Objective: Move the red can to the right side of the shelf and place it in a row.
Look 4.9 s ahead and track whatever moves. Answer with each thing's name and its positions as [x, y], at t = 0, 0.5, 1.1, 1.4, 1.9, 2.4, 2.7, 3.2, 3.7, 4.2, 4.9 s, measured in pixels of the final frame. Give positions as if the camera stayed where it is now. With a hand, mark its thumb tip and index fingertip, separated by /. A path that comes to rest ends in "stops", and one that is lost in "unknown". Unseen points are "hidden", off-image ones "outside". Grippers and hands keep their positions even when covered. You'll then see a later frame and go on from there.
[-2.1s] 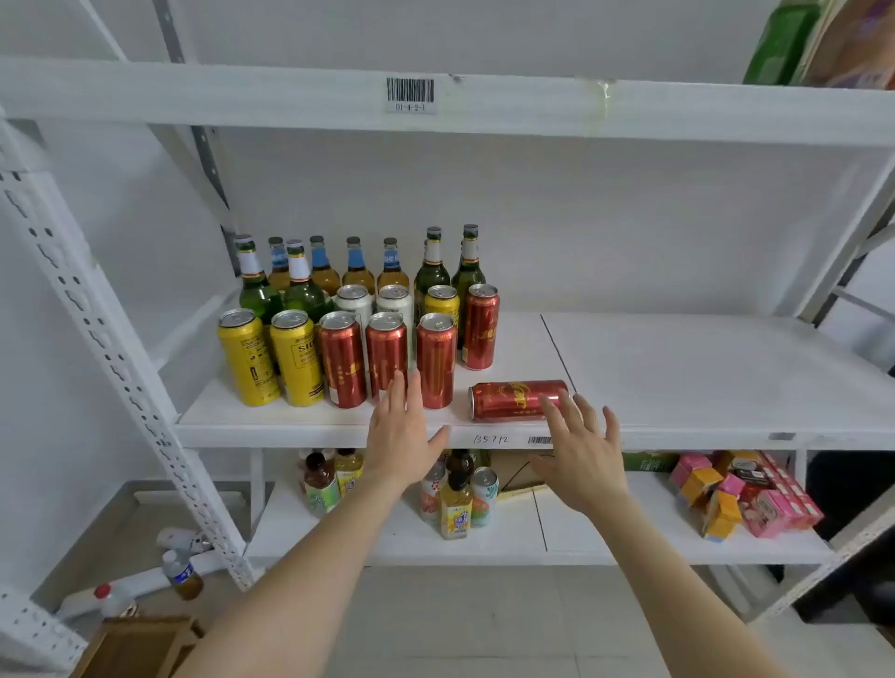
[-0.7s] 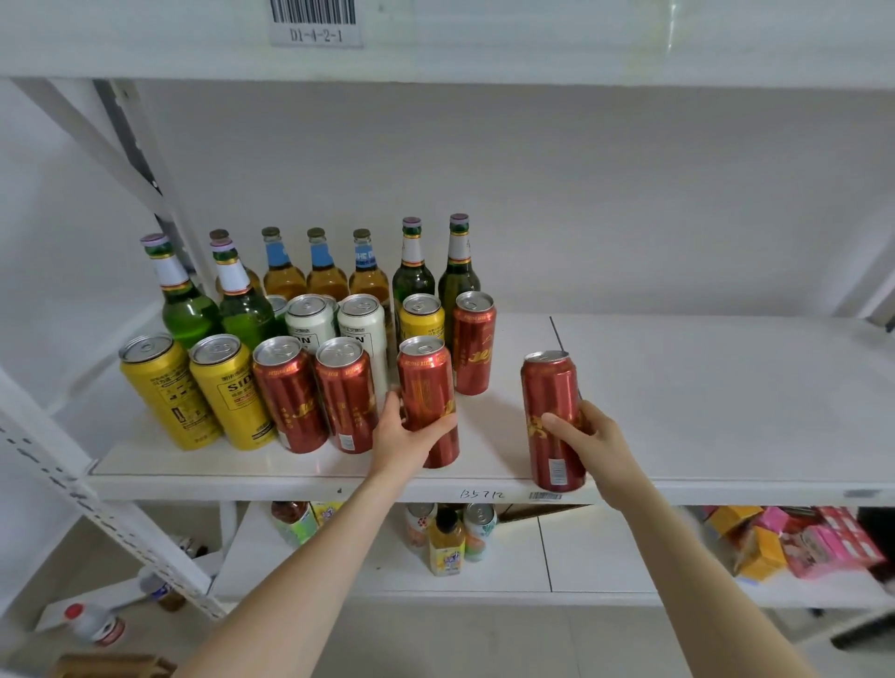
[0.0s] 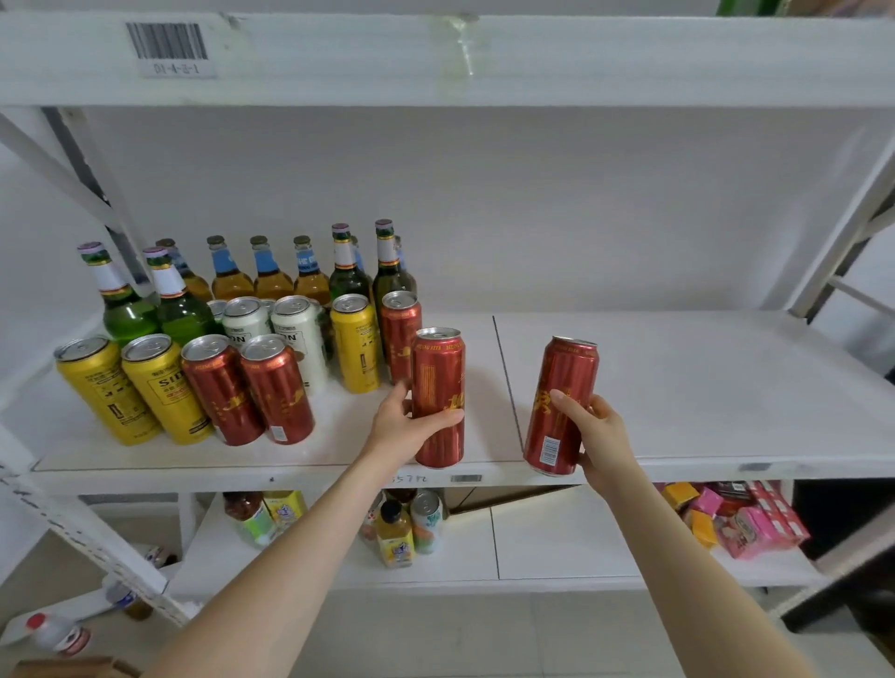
red beer can: [561, 405] [720, 426] [884, 386] outside outside [839, 300] [816, 295] [808, 296] stops
red beer can: [438, 397] [604, 415] [797, 378] [879, 374] [851, 328] [797, 306] [778, 306] [770, 308] [782, 317] [864, 337] [849, 317]
left hand: [462, 410]/[436, 376] [630, 430]/[587, 399] [825, 397]/[766, 370] outside/[836, 365] [878, 346]/[822, 325] [819, 322]/[774, 300] [795, 324]/[759, 302] [788, 333]/[747, 306] [786, 358]/[758, 325] [847, 383]/[815, 349] [831, 360]/[804, 333]
right hand: [551, 396]/[560, 393] [702, 417]/[704, 410] [866, 379]/[864, 372] outside outside [825, 300]/[829, 291] [799, 299]/[811, 285] [799, 301]/[798, 292] [842, 325]/[844, 319] [878, 343]/[861, 326] [859, 319]/[848, 307]

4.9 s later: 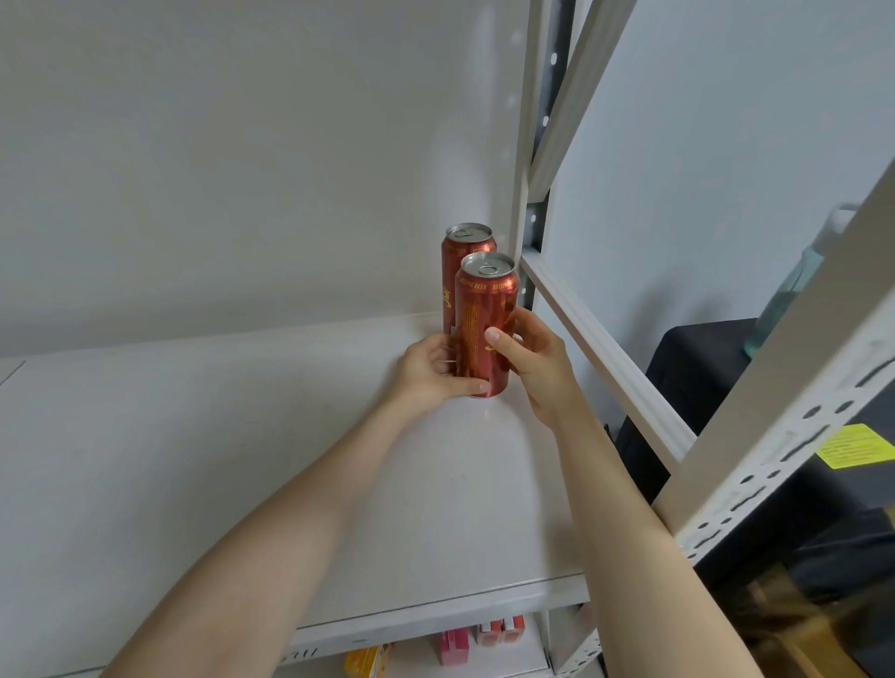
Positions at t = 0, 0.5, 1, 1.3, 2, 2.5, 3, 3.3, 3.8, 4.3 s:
left hand: [485, 390]/[464, 347] [480, 381]/[458, 342] [457, 387]/[438, 349] [417, 405]/[398, 374] [304, 579]/[293, 490] outside outside outside outside outside
right hand: [487, 330]/[488, 308] [482, 322]/[484, 298] [491, 327]/[516, 315] [488, 382]/[529, 347] [440, 579]/[489, 473] outside/[236, 649] outside outside outside outside

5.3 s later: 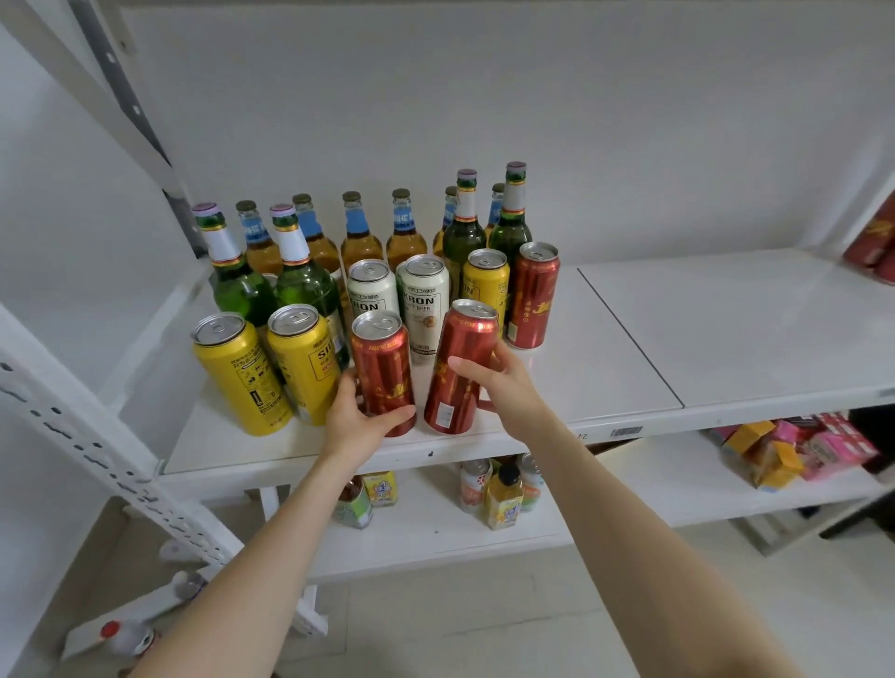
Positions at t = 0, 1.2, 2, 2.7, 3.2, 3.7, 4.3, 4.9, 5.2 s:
red beer can: [461, 366] [714, 370] outside outside outside outside outside stops
red beer can: [383, 373] [576, 377] [830, 323] outside outside outside outside outside outside
left hand: [416, 407]/[370, 365] [608, 414]/[558, 373] [867, 359]/[786, 319] outside outside outside outside/[893, 285] outside outside
right hand: [448, 361]/[462, 342] [716, 350]/[707, 346] outside outside outside outside outside outside outside

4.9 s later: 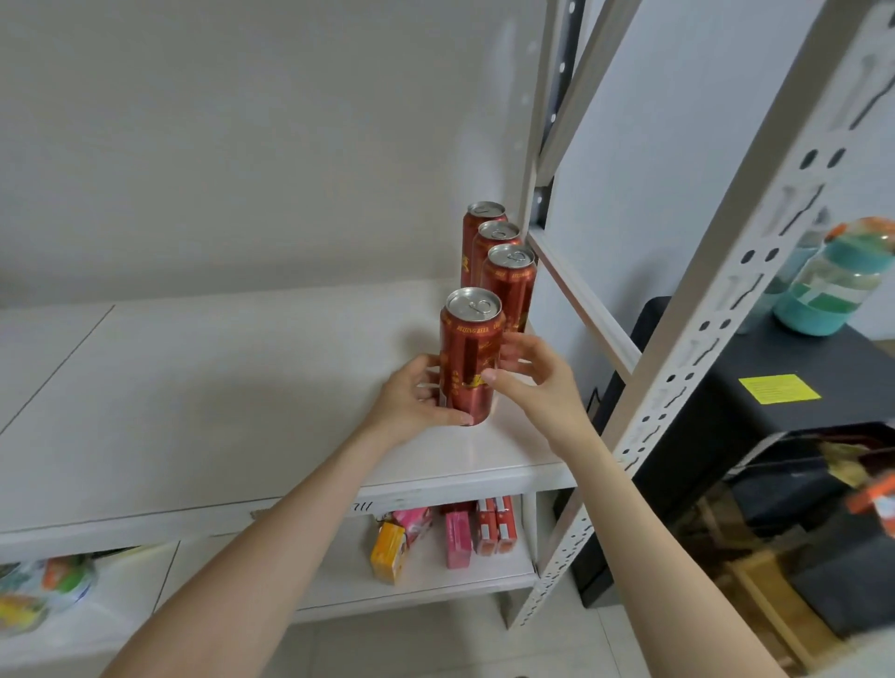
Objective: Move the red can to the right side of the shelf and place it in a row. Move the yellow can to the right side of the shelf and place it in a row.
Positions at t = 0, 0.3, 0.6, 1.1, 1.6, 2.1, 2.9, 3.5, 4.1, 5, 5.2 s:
red beer can: [470, 356] [516, 365] [520, 351] [520, 339] stops
left hand: [467, 422]/[452, 371] [512, 430]/[494, 372] [512, 414]/[496, 361] [510, 403]/[492, 364] [481, 397]/[469, 358] [403, 416]/[391, 358] [90, 510]/[83, 428] outside outside outside outside
right hand: [481, 372]/[500, 337] [516, 371]/[529, 344] [524, 354]/[535, 332] [523, 339]/[537, 318] [522, 349]/[577, 320] [483, 414]/[536, 355] [221, 492]/[280, 413] outside outside outside outside

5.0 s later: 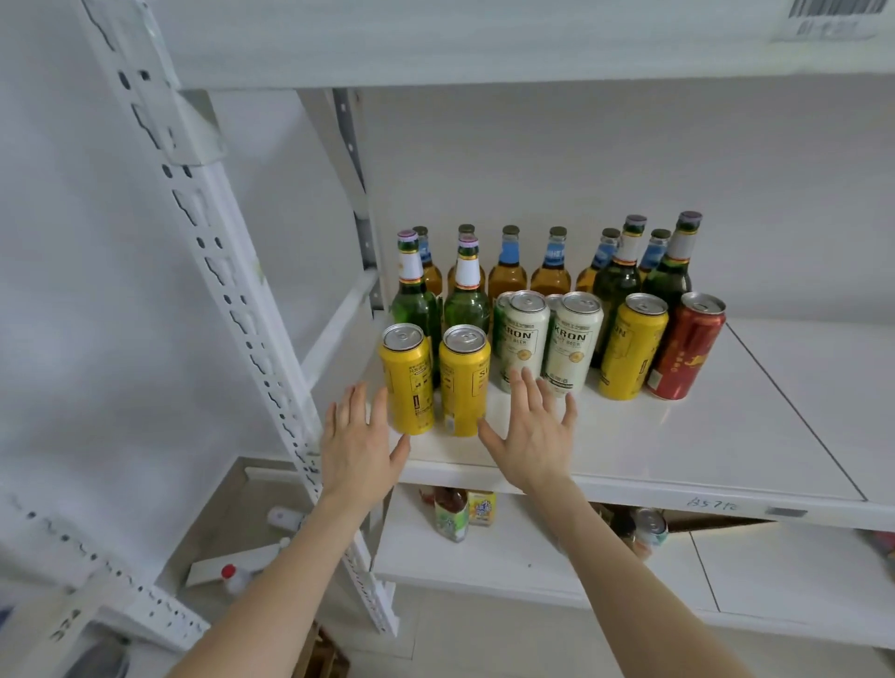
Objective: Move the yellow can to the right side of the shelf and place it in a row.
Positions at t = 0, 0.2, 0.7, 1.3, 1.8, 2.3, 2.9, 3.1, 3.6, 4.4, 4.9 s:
yellow beer can: [407, 379] [407, 379] [408, 379] [404, 405] [454, 458] [594, 461] [888, 476] outside outside outside outside
yellow beer can: [464, 380] [464, 380] [465, 378] [491, 404] [565, 466] [771, 501] outside outside outside outside outside
left hand: [408, 432]/[379, 388] [413, 411]/[376, 374] [431, 407]/[406, 369] [426, 421]/[405, 388] [477, 478]/[452, 433] [626, 482]/[579, 428] outside/[860, 447] outside outside outside outside
right hand: [479, 416]/[516, 371] [460, 400]/[493, 355] [450, 391]/[465, 361] [481, 388]/[490, 377] [554, 431]/[558, 421] [733, 452]/[735, 441] outside outside outside outside outside

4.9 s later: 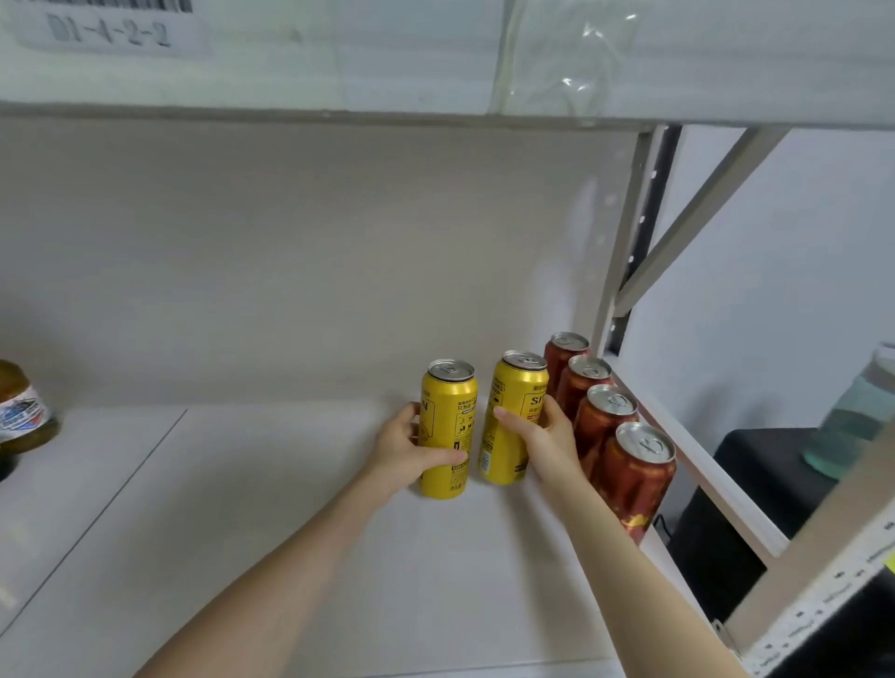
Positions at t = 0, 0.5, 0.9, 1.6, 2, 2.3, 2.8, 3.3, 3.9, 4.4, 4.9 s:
yellow beer can: [446, 429] [454, 417] [449, 418] [449, 418] [458, 424] [494, 441] [517, 432] [512, 421] stops
yellow beer can: [512, 418] [506, 393] [502, 391] stops
left hand: [467, 459]/[442, 416] [472, 448]/[447, 404] [467, 450]/[446, 404] [441, 484]/[430, 433] [446, 490]/[439, 440] [480, 507]/[474, 456] [504, 493]/[495, 446] [500, 481]/[491, 436] [497, 480]/[487, 435] [426, 516]/[411, 474] outside/[264, 646]
right hand: [495, 412]/[511, 394] [487, 389]/[508, 373] [483, 391]/[503, 374] [497, 413]/[530, 397] [468, 443]/[487, 417] [497, 452]/[511, 431] [520, 442]/[531, 426] [516, 429]/[529, 411] [516, 431]/[530, 418] [502, 517]/[534, 487] outside/[463, 606]

